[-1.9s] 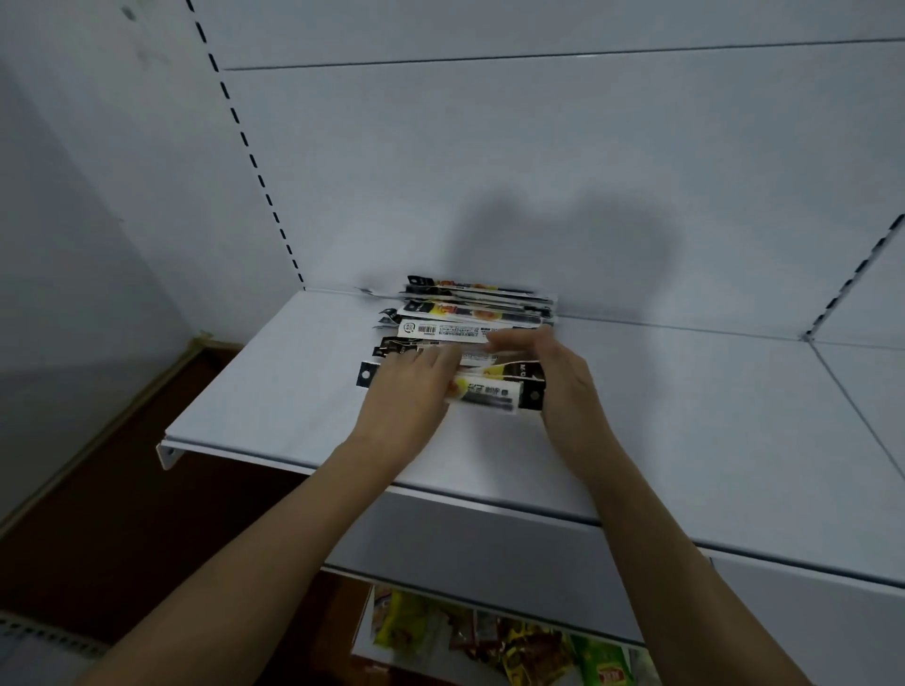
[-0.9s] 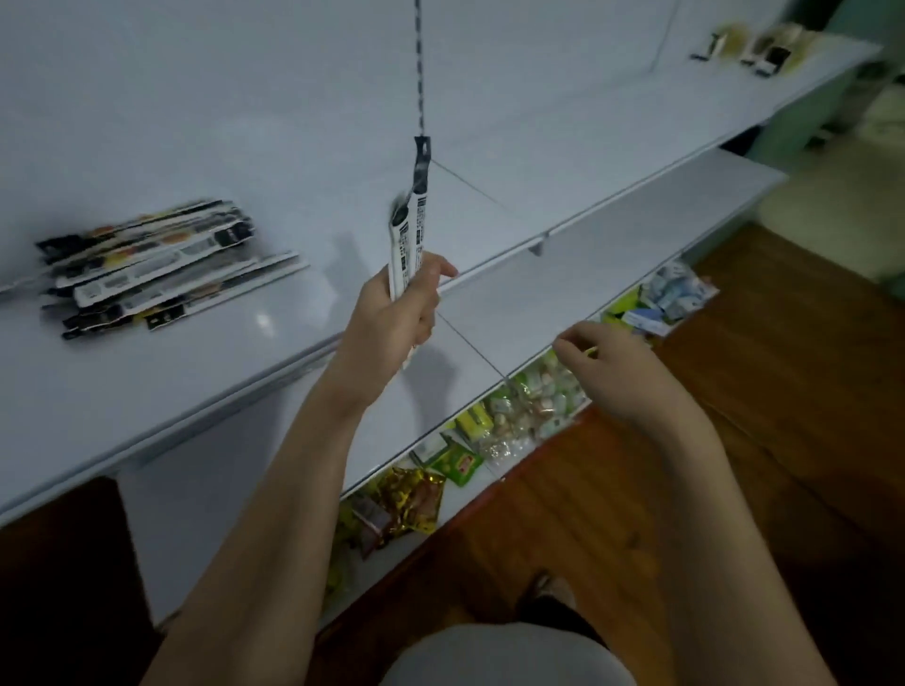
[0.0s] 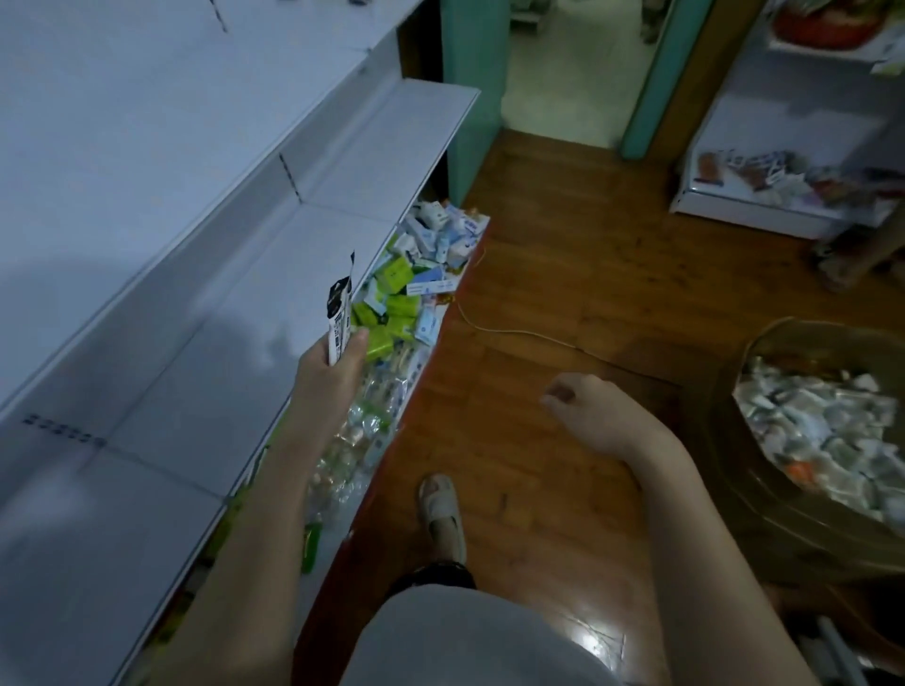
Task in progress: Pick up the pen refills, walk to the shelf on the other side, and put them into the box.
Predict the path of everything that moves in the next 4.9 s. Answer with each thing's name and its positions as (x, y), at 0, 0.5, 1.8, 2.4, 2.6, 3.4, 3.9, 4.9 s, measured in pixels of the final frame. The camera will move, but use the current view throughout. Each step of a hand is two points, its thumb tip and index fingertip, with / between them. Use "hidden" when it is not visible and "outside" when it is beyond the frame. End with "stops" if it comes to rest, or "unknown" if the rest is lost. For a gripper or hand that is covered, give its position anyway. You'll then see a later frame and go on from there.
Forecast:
bunch of packaged pen refills: (339, 322) (435, 148) outside outside outside outside outside outside
left hand: (365, 326)/(357, 363) (453, 153)/(449, 171) outside outside outside outside outside outside
right hand: (539, 393)/(537, 396) (568, 215)/(566, 225) outside outside outside outside outside outside

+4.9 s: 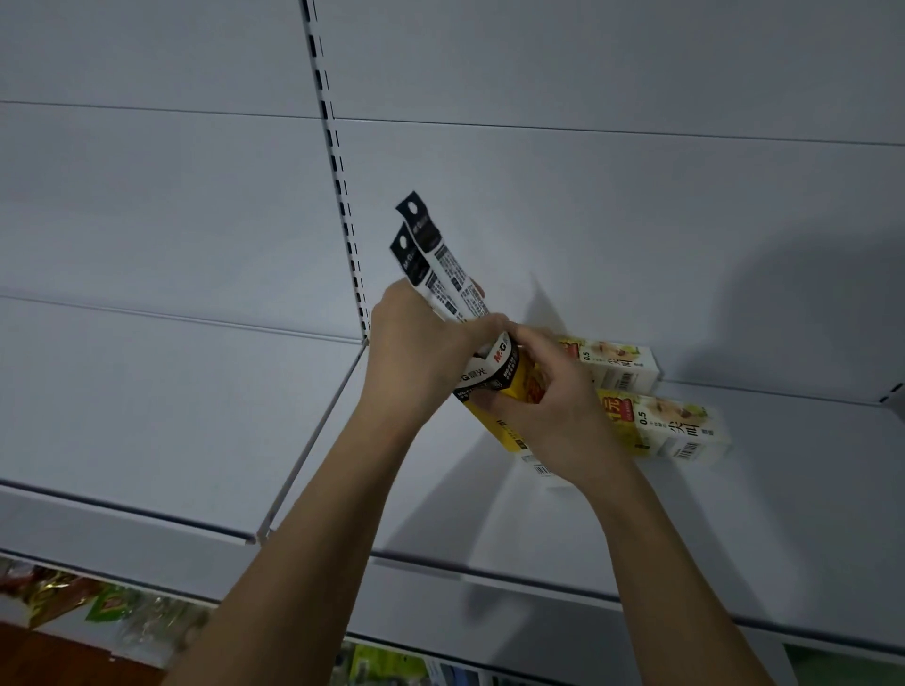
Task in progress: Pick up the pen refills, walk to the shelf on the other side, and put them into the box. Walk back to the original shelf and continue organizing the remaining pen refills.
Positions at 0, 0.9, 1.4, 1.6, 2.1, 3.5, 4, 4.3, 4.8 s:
bunch of packaged pen refills: (455, 294) (439, 365) hidden hidden hidden hidden hidden hidden hidden
yellow and white refill box: (515, 396) (508, 398) (534, 441) (545, 451) (585, 467) hidden hidden hidden hidden
left hand: (500, 315)/(471, 299) (437, 365)/(441, 357) (458, 416)/(463, 418) (461, 427)/(468, 439) (486, 438)/(479, 439) outside outside outside outside
right hand: (471, 390)/(486, 323) (466, 413)/(471, 349) (472, 463)/(473, 394) (473, 479)/(468, 411) (482, 495)/(480, 432) outside outside outside outside

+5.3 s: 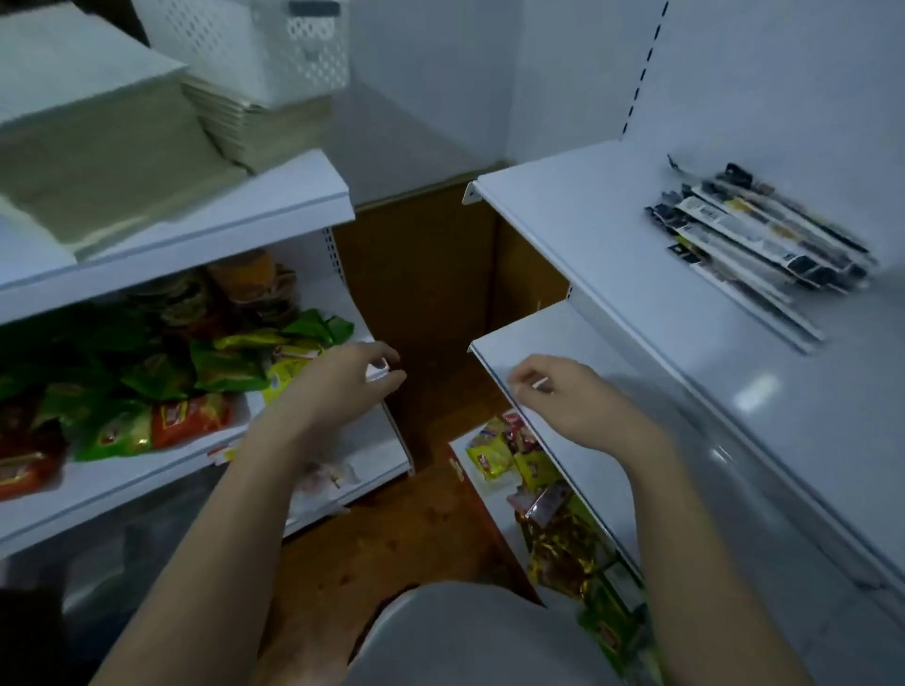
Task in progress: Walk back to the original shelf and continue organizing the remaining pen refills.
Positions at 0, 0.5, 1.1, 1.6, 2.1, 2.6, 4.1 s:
bunch of packaged pen refills: hidden hidden hidden (718, 165) (697, 216) (703, 181) (661, 233)
left hand: (404, 369)/(400, 354) (632, 194)/(642, 192) (729, 222)/(739, 204) (715, 174)/(692, 172) (718, 222)/(729, 174) (677, 177)/(712, 163) (671, 243)/(684, 220)
right hand: (513, 380)/(505, 384) (774, 235)/(773, 222) (751, 230)/(742, 231) (782, 256)/(794, 248) (753, 240)/(747, 228) (741, 276)/(747, 267) (743, 226)/(731, 217)

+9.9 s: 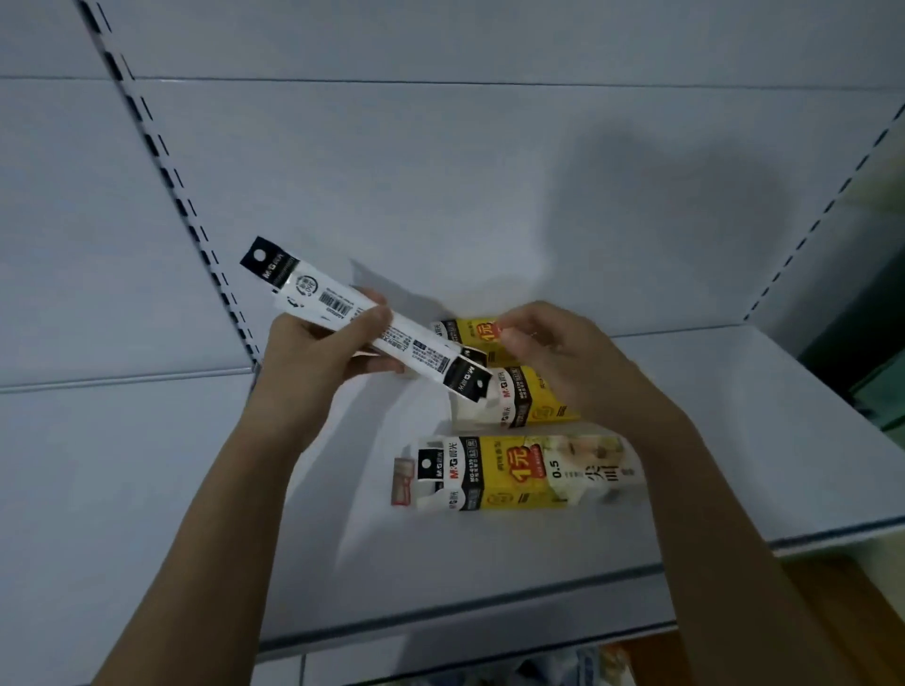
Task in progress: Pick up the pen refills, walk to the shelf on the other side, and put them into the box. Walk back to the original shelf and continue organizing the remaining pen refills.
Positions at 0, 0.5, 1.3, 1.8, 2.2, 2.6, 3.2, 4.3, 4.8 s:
bunch of packaged pen refills: (365, 320) (382, 337) (456, 223) (493, 279) hidden hidden hidden hidden hidden
yellow and white refill box: (530, 397) (555, 384) (558, 329) (546, 333) (539, 337) (524, 362) (512, 411) hidden hidden
left hand: (381, 316)/(386, 313) (395, 324)/(391, 313) (486, 226)/(458, 220) (500, 217)/(471, 201) (486, 264)/(495, 283) (469, 349)/(477, 307) (331, 423)/(285, 404) unknown
right hand: (502, 330)/(492, 331) (524, 416)/(504, 358) (540, 337)/(543, 282) (526, 339)/(527, 285) (509, 350)/(511, 290) (502, 373)/(490, 317) (453, 360)/(435, 350) outside unknown

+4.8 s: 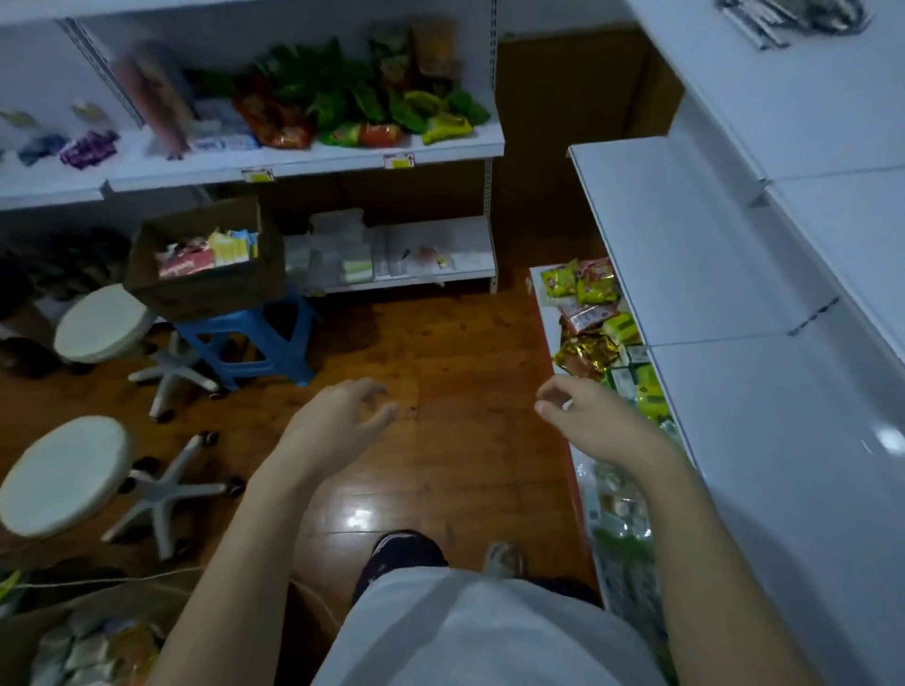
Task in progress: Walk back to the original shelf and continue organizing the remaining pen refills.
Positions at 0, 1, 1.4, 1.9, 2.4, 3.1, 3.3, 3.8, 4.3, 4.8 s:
bunch of packaged pen refills: hidden hidden hidden hidden hidden hidden hidden outside outside (727, 0)
left hand: (398, 403)/(389, 384) (491, 145)/(490, 145) outside outside outside outside outside outside outside outside
right hand: (536, 398)/(533, 392) (539, 145)/(538, 153) outside (796, 1)/outside (753, 5)/(756, 4) outside (751, 17)/(761, 14) outside (718, 28)/(747, 7) (748, 19)/outside

